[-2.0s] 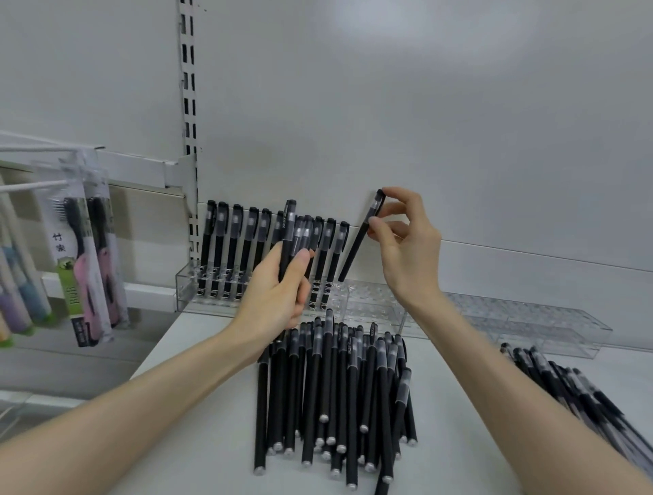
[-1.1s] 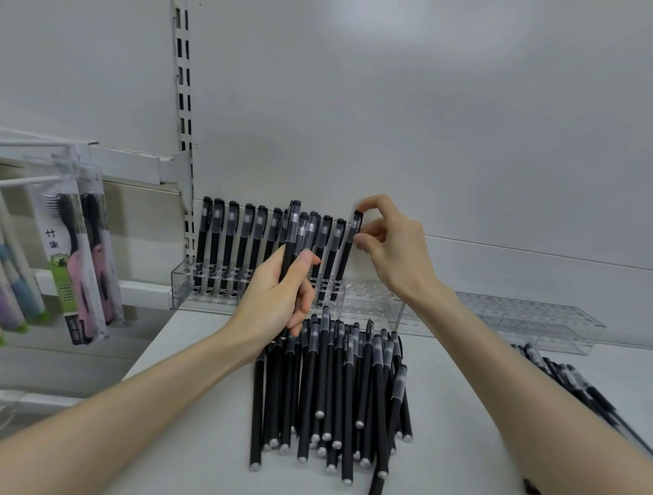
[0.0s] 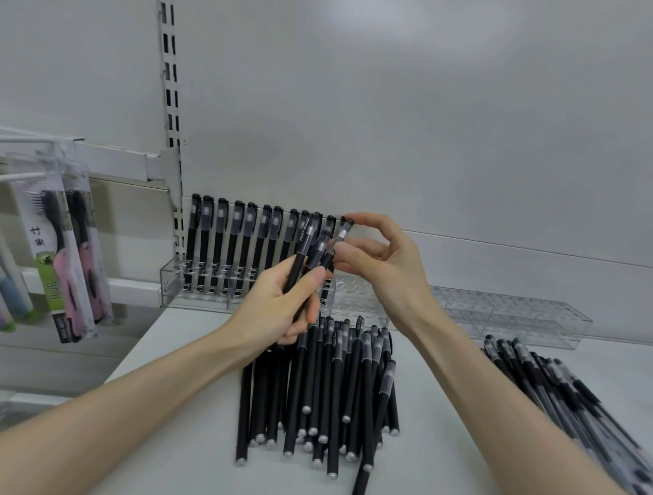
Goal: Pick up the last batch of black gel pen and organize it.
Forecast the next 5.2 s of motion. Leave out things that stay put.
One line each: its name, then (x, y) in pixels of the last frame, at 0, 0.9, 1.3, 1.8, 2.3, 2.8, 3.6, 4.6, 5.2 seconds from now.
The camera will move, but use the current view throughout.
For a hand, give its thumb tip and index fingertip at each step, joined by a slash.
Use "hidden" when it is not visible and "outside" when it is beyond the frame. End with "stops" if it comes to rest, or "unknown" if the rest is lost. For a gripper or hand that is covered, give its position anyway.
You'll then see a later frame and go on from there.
black gel pen: (326, 255) (351, 250) (346, 255) (346, 263) stops
black gel pen: hidden hidden hidden hidden (329, 265) (374, 233) (361, 255) (359, 267) (359, 267)
black gel pen: hidden hidden hidden hidden hidden (293, 257) (311, 260) (354, 260) (377, 246)
left hand: (324, 266)/(332, 274) (304, 259)/(307, 272) (311, 259)/(322, 268) (317, 266)/(321, 279) (329, 279)/(328, 284) (306, 255)/(308, 276) (306, 265)/(324, 267) (335, 281)/(333, 272) (332, 301)/(341, 279)
right hand: (335, 244)/(342, 216) (356, 229)/(359, 208) (353, 229)/(352, 209) (345, 227)/(348, 215) (333, 251)/(348, 229) (390, 210)/(413, 186) (372, 231)/(369, 211) (367, 230)/(381, 199) (383, 222)/(390, 202)

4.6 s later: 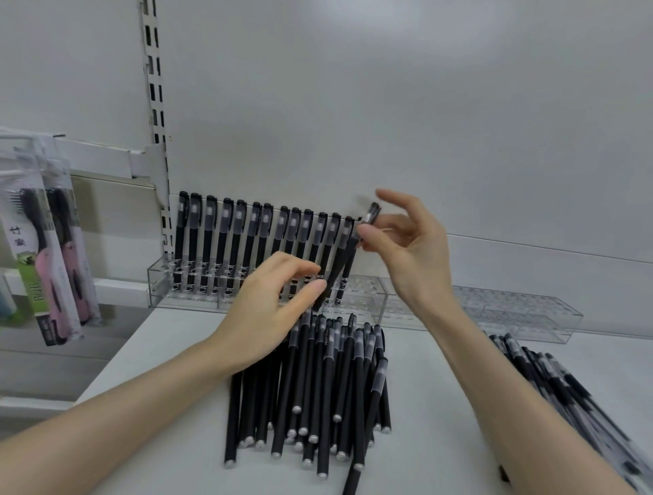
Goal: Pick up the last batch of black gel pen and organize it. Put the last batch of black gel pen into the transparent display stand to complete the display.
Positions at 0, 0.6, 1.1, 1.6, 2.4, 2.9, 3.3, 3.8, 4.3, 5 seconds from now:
black gel pen: (345, 257) (368, 243) (364, 256) (363, 255) (361, 265) stops
bunch of black gel pens: hidden hidden hidden hidden hidden (250, 380) (231, 377) (246, 332) (298, 259) (277, 274)
left hand: (325, 279)/(324, 269) (323, 298)/(333, 277) (323, 296)/(332, 277) (323, 286)/(334, 278) (333, 290)/(332, 277) (294, 362)/(245, 321) (269, 368)/(245, 335) (280, 302)/(283, 303) (319, 245)/(326, 260) (300, 245)/(289, 239)
right hand: (358, 227)/(371, 195) (374, 218)/(381, 198) (375, 230)/(374, 212) (377, 228)/(372, 211) (369, 239)/(371, 218) (307, 336)/(306, 309) (306, 341)/(305, 310) (322, 303)/(314, 282) (400, 215)/(418, 202) (382, 224)/(395, 196)

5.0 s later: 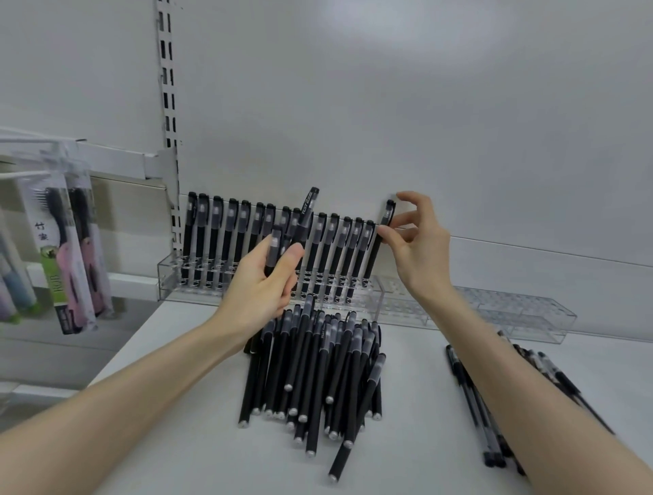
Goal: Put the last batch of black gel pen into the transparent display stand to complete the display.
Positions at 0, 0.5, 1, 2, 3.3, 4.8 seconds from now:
black gel pen: (377, 243) (369, 264) stops
black gel pen: (299, 230) (307, 241) (258, 223) (182, 232) (185, 238) (185, 238)
black gel pen: hidden hidden hidden hidden (144, 268) (174, 258)
bunch of black gel pens: (278, 268) (281, 272) (205, 263) (76, 261) hidden hidden
left hand: (299, 242)/(290, 237) (310, 256)/(303, 272) (254, 244)/(243, 265) (124, 243)/(143, 240) (154, 254)/(156, 266) (156, 261)/(168, 254)
right hand: (379, 224)/(391, 197) (379, 236)/(381, 219) (262, 204)/(272, 184) (179, 205)/(183, 181) (148, 213)/(168, 187) (158, 223)/(171, 204)

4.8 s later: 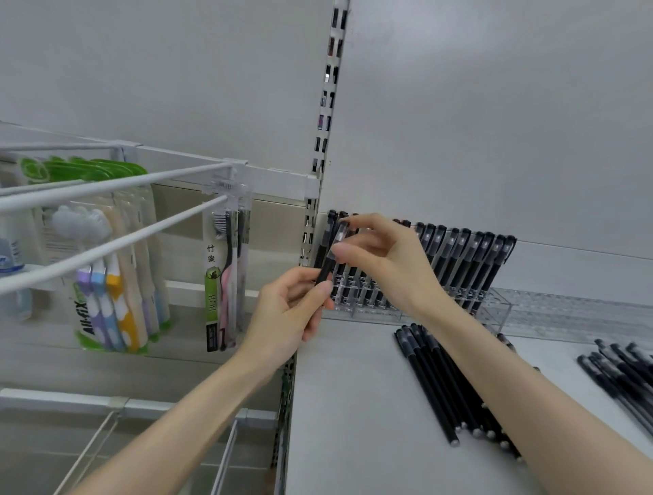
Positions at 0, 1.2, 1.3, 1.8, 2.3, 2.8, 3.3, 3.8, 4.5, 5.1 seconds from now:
black gel pen: (323, 276) (352, 254) (352, 254) (346, 256) (345, 259) (345, 259) (345, 259) (345, 259) (345, 259) hidden
bunch of black gel pens: hidden hidden hidden hidden hidden (449, 386) (452, 367) (446, 360) (417, 290) (346, 270)
left hand: (328, 281)/(330, 274) (329, 278)/(313, 271) (329, 278)/(314, 270) (331, 277)/(312, 271) (329, 276)/(312, 267) (466, 367)/(433, 359) (476, 370)/(448, 363) (456, 361)/(461, 375) (439, 303)/(428, 300) (361, 275)/(365, 284)
right hand: (335, 245)/(339, 225) (364, 228)/(366, 210) (366, 228)/(367, 211) (362, 228)/(358, 214) (363, 233)/(365, 224) (474, 329)/(467, 328) (492, 354)/(465, 338) (505, 349)/(477, 332) (448, 256)/(440, 244) (419, 224)/(434, 201)

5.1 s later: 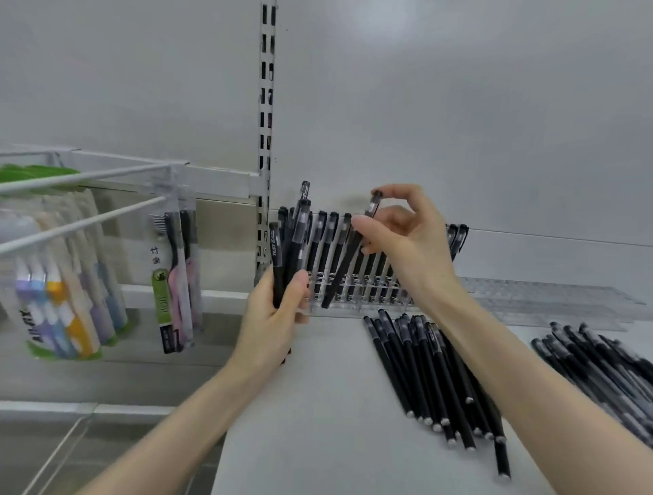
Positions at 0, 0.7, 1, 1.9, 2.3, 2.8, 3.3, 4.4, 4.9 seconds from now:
black gel pen: (351, 250) (317, 241) (314, 249) hidden hidden hidden hidden hidden hidden
black gel pen: hidden hidden hidden (341, 221) (333, 237) (345, 224) (325, 250) hidden (328, 255)
black gel pen: hidden hidden hidden hidden hidden hidden hidden (324, 277) (355, 230)
bunch of black gel pens: (288, 265) (281, 262) (280, 263) (296, 276) (278, 274) (281, 274) (282, 269) (300, 277) hidden
left hand: (303, 269)/(309, 278) (291, 265)/(296, 283) (288, 268)/(296, 284) (306, 276)/(312, 293) (297, 271)/(299, 293) (298, 277)/(297, 296) (293, 270)/(309, 278) (323, 292)/(316, 302) (295, 278)/(300, 290)
right hand: (354, 217)/(370, 194) (312, 213)/(324, 197) (323, 221)/(321, 204) (354, 197)/(357, 194) (347, 210)/(352, 187) (352, 201)/(367, 169) (331, 226)/(334, 202) (330, 257)/(335, 231) (367, 208)/(376, 182)

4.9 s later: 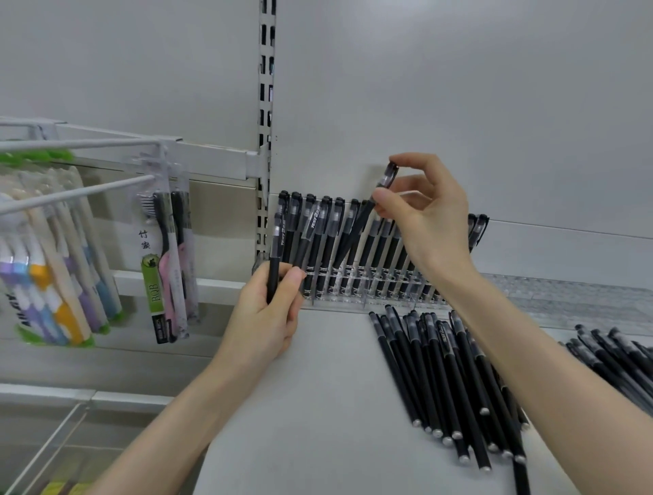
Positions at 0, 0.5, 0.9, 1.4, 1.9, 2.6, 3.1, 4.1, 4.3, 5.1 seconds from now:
black gel pen: (363, 216) (346, 239) (343, 247) stops
black gel pen: (302, 250) (305, 248) (309, 248) (323, 263) (372, 222) (356, 248) stops
black gel pen: (273, 270) (281, 269) (282, 271) (292, 279) (310, 286) (315, 283) (363, 274) (394, 232) (395, 222) (370, 251)
left hand: (295, 268)/(300, 281) (298, 264)/(308, 280) (301, 265)/(311, 279) (325, 283)/(317, 291) (315, 278)/(324, 283) (315, 285)/(327, 278) (370, 275)/(359, 276) (349, 298)/(347, 280) (347, 302)/(345, 279) (350, 305)/(343, 280)
right hand: (377, 191)/(388, 162) (356, 210)/(352, 190) (353, 215)/(347, 196) (336, 243)/(341, 211) (385, 201)/(393, 170) (367, 222)/(363, 198) (374, 242)/(377, 210) (409, 206)/(431, 173) (406, 202)/(430, 169) (381, 229)/(377, 203)

